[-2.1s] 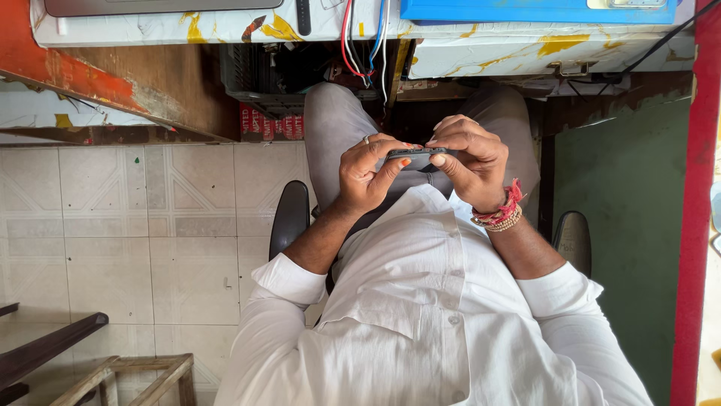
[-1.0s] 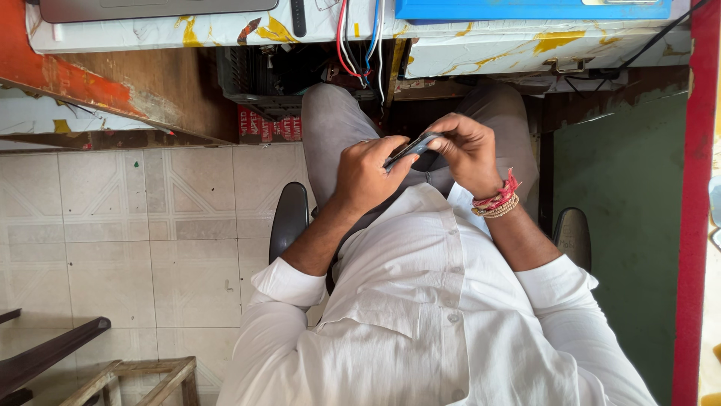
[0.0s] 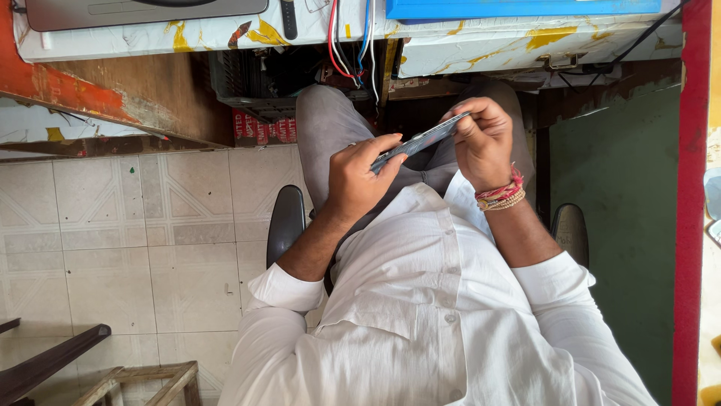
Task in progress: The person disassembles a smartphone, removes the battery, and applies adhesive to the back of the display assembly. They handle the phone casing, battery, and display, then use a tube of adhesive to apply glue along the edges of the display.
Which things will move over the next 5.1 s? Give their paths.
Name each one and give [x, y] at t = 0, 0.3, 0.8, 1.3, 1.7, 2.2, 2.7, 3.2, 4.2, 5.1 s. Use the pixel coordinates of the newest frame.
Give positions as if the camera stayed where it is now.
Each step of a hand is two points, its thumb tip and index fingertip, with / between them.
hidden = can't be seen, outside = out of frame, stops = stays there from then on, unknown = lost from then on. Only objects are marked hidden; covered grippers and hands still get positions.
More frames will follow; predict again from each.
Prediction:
smartphone chassis: [420, 140] [425, 142] [412, 145] [391, 159] [381, 144] [376, 144] [353, 136] [368, 148] [386, 149] [354, 140]
yellow-edged phone battery: hidden hidden hidden hidden hidden hidden [345, 149] [348, 169] [376, 166] [333, 161]
display panel with orange flex cable: [421, 143] [426, 145] [414, 148] [392, 161] [381, 144] [376, 144] hidden hidden hidden hidden
left hand: [404, 154]/[397, 136] [405, 160]/[398, 149] [400, 158]/[373, 124] [407, 160]/[379, 124] [365, 125]/[356, 94] [355, 119]/[347, 91] [310, 125]/[375, 92] [316, 134]/[396, 108] [343, 128]/[401, 111] [304, 140]/[379, 99]
right hand: [460, 117]/[461, 110] [473, 120]/[471, 114] [457, 127]/[456, 119] [412, 162]/[412, 153] [412, 160]/[405, 154] [407, 163]/[403, 159] [369, 195]/[363, 162] [404, 140]/[402, 133] [407, 126]/[402, 128] [376, 163]/[386, 140]

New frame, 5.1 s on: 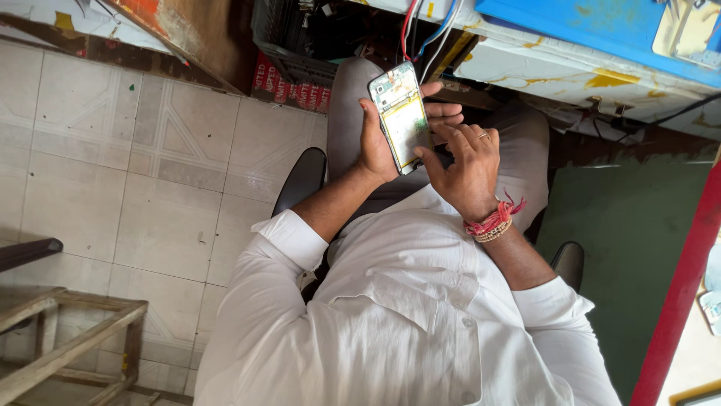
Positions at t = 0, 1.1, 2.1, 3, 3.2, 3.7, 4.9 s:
smartphone chassis: [402, 118] [398, 110] [406, 117] [425, 133] [425, 133] [426, 136] [399, 105]
yellow-edged phone battery: [407, 131] [434, 136] outside outside stops
left hand: [355, 102]/[438, 84] [358, 100]/[423, 88] [359, 88]/[431, 90] [396, 103]/[438, 102] [396, 104]/[439, 102] [408, 105]/[448, 111] [363, 102]/[418, 75]
right hand: [416, 147]/[434, 128] [424, 151]/[436, 135] outside [443, 118]/[444, 104] [440, 117]/[442, 107] [448, 115]/[441, 113] [396, 154]/[419, 124]

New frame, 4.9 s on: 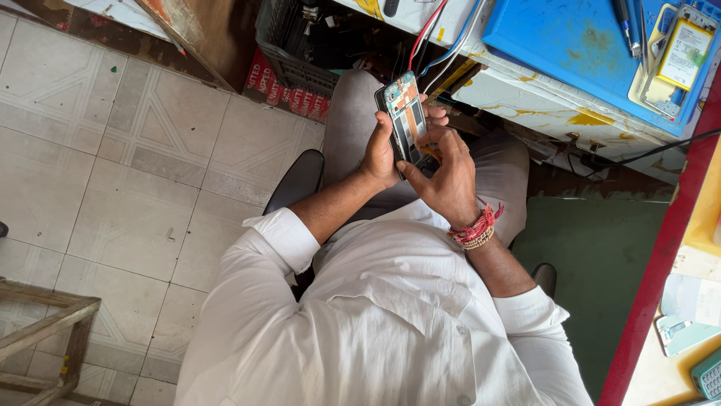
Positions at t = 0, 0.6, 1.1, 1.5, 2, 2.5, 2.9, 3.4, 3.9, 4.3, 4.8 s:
smartphone chassis: [406, 122] [550, 118] [537, 131] [529, 131] [523, 131] [474, 139] [476, 148] [478, 152] [470, 119] stops
display panel with orange flex cable: hidden [404, 128] [412, 133] [408, 127] [416, 140] [425, 147] [430, 154] [429, 159] [412, 133] [411, 134] [407, 137]
left hand: [373, 114]/[424, 96] [358, 106]/[434, 99] [372, 116]/[444, 106] [380, 110]/[436, 99] [405, 137]/[445, 115] [409, 140]/[463, 124] [420, 154]/[466, 130] [421, 156]/[461, 131] [402, 129]/[447, 100] [392, 132]/[447, 101] [387, 142]/[442, 105]
right hand: [398, 167]/[423, 142] [518, 173]/[540, 126] [550, 166]/[520, 125] [549, 165]/[519, 126] [525, 156]/[515, 133] [479, 158]/[479, 147] [490, 145]/[474, 158] [462, 152]/[505, 112] [501, 177]/[505, 179] [479, 167]/[492, 147] [458, 170]/[484, 142]

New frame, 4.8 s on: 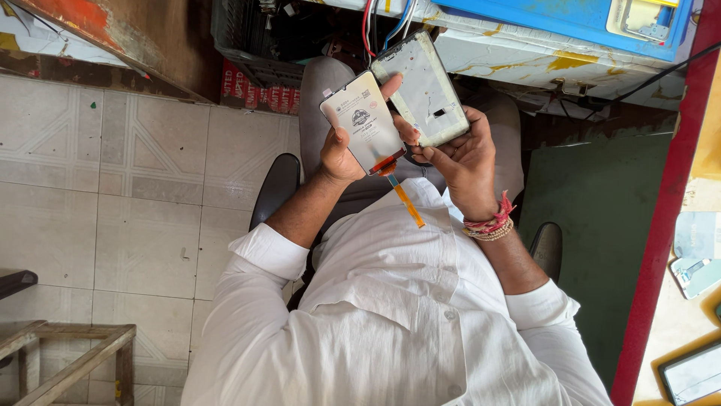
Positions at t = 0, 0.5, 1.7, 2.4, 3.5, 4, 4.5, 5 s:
left hand: [338, 134]/[395, 80] [315, 140]/[367, 73] [330, 139]/[396, 77] [333, 143]/[398, 77] [333, 141]/[398, 79] [334, 143]/[395, 81] [330, 143]/[395, 80] [332, 138]/[398, 80]
right hand: [427, 146]/[450, 110] [439, 154]/[454, 152] [435, 148]/[440, 156] [433, 147]/[440, 153] [435, 142]/[447, 151] stops

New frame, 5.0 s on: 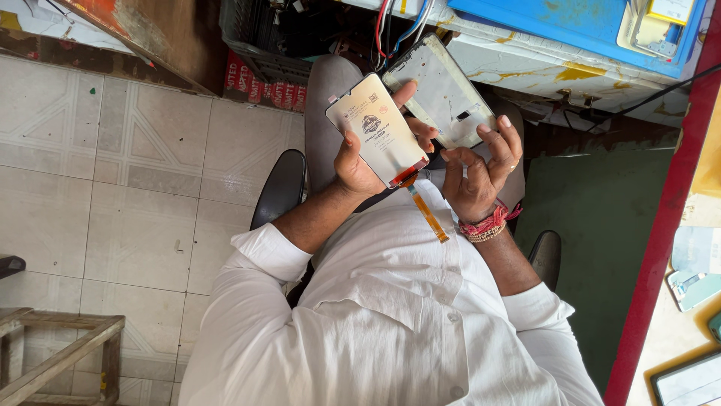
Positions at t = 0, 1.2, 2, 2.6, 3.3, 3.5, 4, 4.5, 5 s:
smartphone chassis: [440, 95] [437, 100] [437, 90] [449, 101] [455, 104] [455, 104] [440, 90] [436, 84] [445, 100]
display panel with orange flex cable: [376, 130] [366, 130] [373, 126] [391, 145] [399, 157] [399, 157] [384, 146] [379, 141] [384, 139]
left hand: [343, 138]/[410, 86] [324, 137]/[393, 83] [348, 138]/[404, 76] [386, 172]/[423, 95] [393, 193]/[434, 107] [390, 193]/[432, 106] [377, 178]/[412, 91] [371, 175]/[407, 84] [370, 162]/[418, 89]
right hand: [445, 147]/[455, 155] [440, 158]/[440, 161] [485, 136]/[481, 120] [492, 136]/[474, 126] [468, 149]/[468, 132] [489, 141]/[468, 130] [490, 147]/[477, 116] [470, 150]/[490, 114] [476, 140]/[486, 127]

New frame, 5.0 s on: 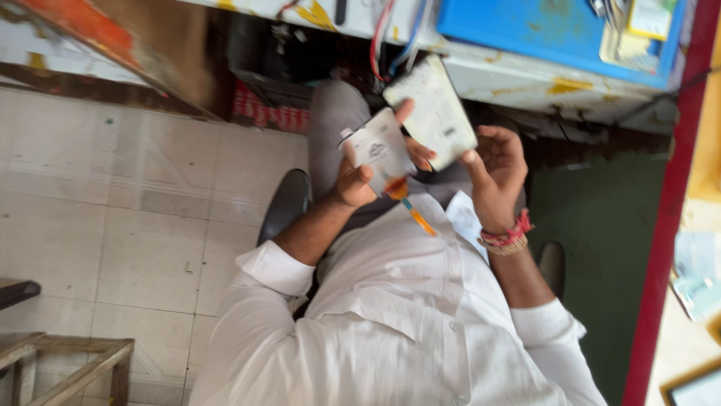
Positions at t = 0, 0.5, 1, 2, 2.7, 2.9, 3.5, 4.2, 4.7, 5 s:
smartphone chassis: [433, 113] [440, 117] [440, 120] [507, 1] [500, 14] stops
display panel with orange flex cable: [377, 151] [367, 137] [366, 136] [367, 136] [359, 121] [364, 120] [376, 97] stops
left hand: [365, 174]/[408, 103] [340, 136]/[400, 97] [336, 136]/[399, 96] [321, 125]/[396, 92] [344, 113]/[383, 77] [347, 112]/[378, 75] [398, 137]/[401, 135] stops
right hand: [467, 149]/[476, 136] [460, 154]/[462, 146] [458, 160]/[464, 152] [534, 37]/[527, 31] [432, 110]/[426, 118] [399, 139]/[397, 135] [432, 127]/[437, 129] [410, 139]/[417, 141] [412, 139]/[421, 155] [409, 140]/[421, 157]

